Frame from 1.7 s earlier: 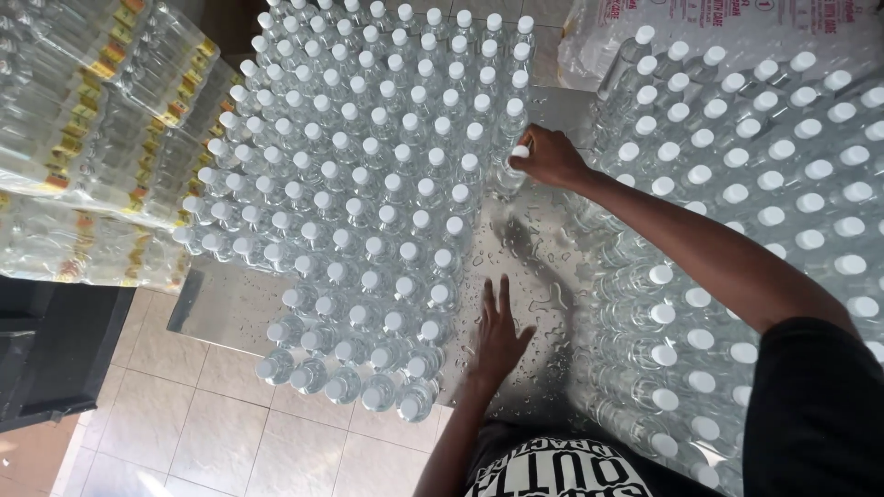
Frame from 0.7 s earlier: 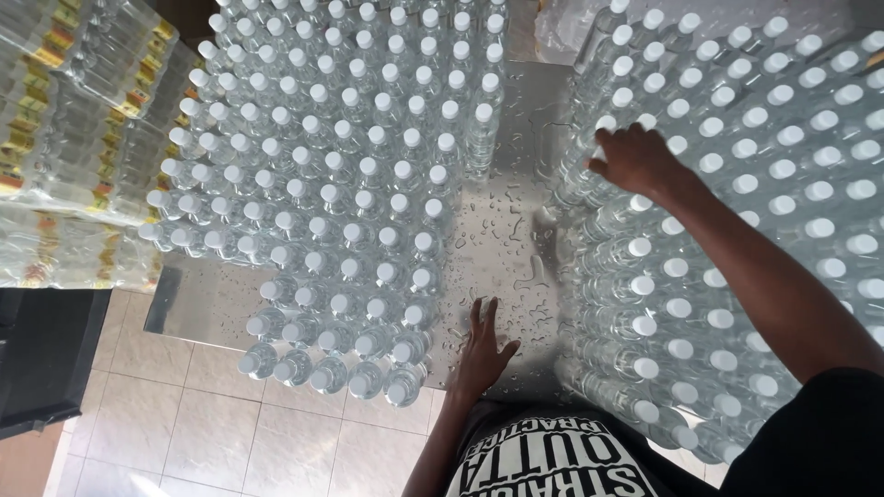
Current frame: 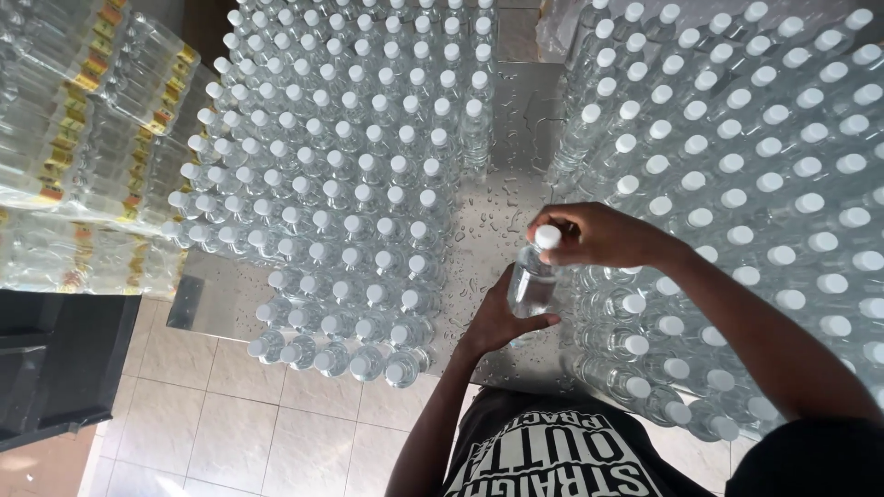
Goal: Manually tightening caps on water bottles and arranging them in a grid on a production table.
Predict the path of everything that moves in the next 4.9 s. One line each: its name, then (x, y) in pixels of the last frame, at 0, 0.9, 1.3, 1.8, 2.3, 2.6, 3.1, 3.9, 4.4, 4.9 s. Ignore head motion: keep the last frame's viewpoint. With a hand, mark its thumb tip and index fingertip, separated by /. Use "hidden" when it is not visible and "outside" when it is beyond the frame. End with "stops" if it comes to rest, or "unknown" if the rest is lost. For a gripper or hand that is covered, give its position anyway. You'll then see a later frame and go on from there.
clear water bottle with white cap: (533, 277) (523, 290) (525, 305) (535, 303) (491, 293) (513, 296) (528, 320) (520, 368) (510, 331) (500, 240)
left hand: (564, 319)/(530, 252) (548, 310)/(528, 285) (542, 345)/(530, 296) (536, 344)/(529, 288) (515, 311)/(495, 284) (530, 336)/(519, 289) (533, 364)/(537, 313) (503, 396)/(540, 387) (501, 356)/(503, 303) (519, 279)/(471, 221)
right hand: (543, 260)/(536, 235) (593, 266)/(585, 240) (573, 274)/(558, 260) (563, 259)/(607, 288) (587, 259)/(594, 266) (557, 274)/(550, 250) (563, 280)/(587, 297) (556, 323)/(575, 321) (532, 285)/(574, 298) (502, 208)/(506, 200)

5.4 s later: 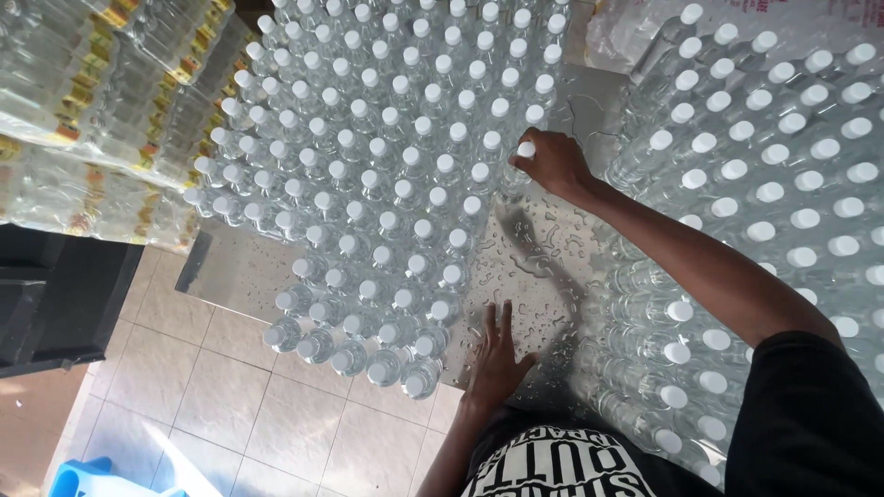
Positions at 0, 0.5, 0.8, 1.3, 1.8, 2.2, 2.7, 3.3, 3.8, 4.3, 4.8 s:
clear water bottle with white cap: (631, 164) (631, 164) (627, 168) (585, 306) (555, 313) (557, 318) (563, 342) (577, 354) (556, 382) (555, 431) (549, 335)
left hand: (536, 355)/(507, 299) (528, 351)/(504, 299) (551, 365)/(531, 312) (607, 355)/(573, 275) (580, 332)/(561, 311) (580, 337)/(561, 312) (579, 379)/(576, 337) (570, 401)/(575, 339) (542, 417)/(569, 388) (521, 446)/(585, 453) (571, 373)/(562, 338)
right hand: (515, 157)/(524, 143) (585, 151)/(588, 131) (632, 160)/(647, 146) (601, 283)/(605, 265) (653, 292)/(650, 263) (634, 294)/(631, 274) (624, 310)/(603, 286) (626, 330)/(645, 354) (621, 370)/(605, 350) (611, 461)/(621, 406) (581, 268)/(609, 295)

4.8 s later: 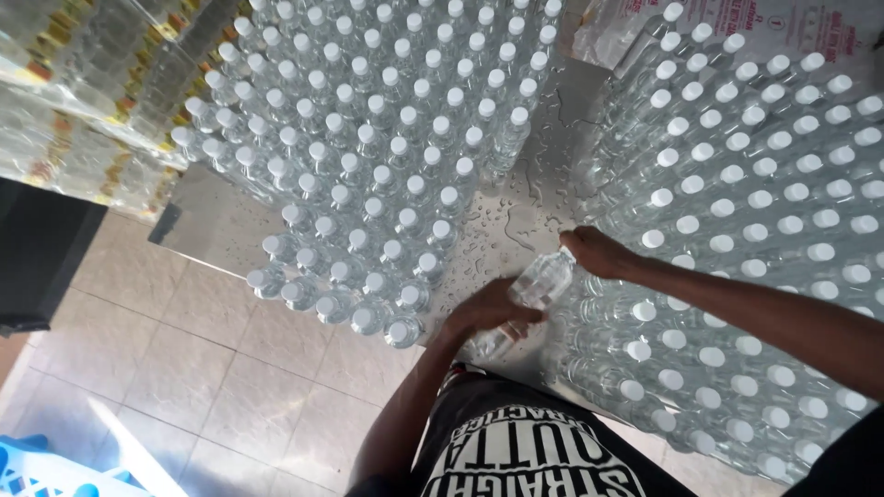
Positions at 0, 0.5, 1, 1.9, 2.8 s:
clear water bottle with white cap: (528, 297) (532, 240) (498, 181) (490, 180) (490, 180)
left hand: (548, 323)/(540, 297) (533, 274)/(512, 231) (530, 316)/(509, 263) (525, 334)/(509, 292) (507, 360)/(490, 315)
right hand: (560, 237)/(585, 262) (546, 205)/(547, 210) (506, 163)/(512, 151) (642, 208)/(656, 195) (642, 120)/(654, 121)

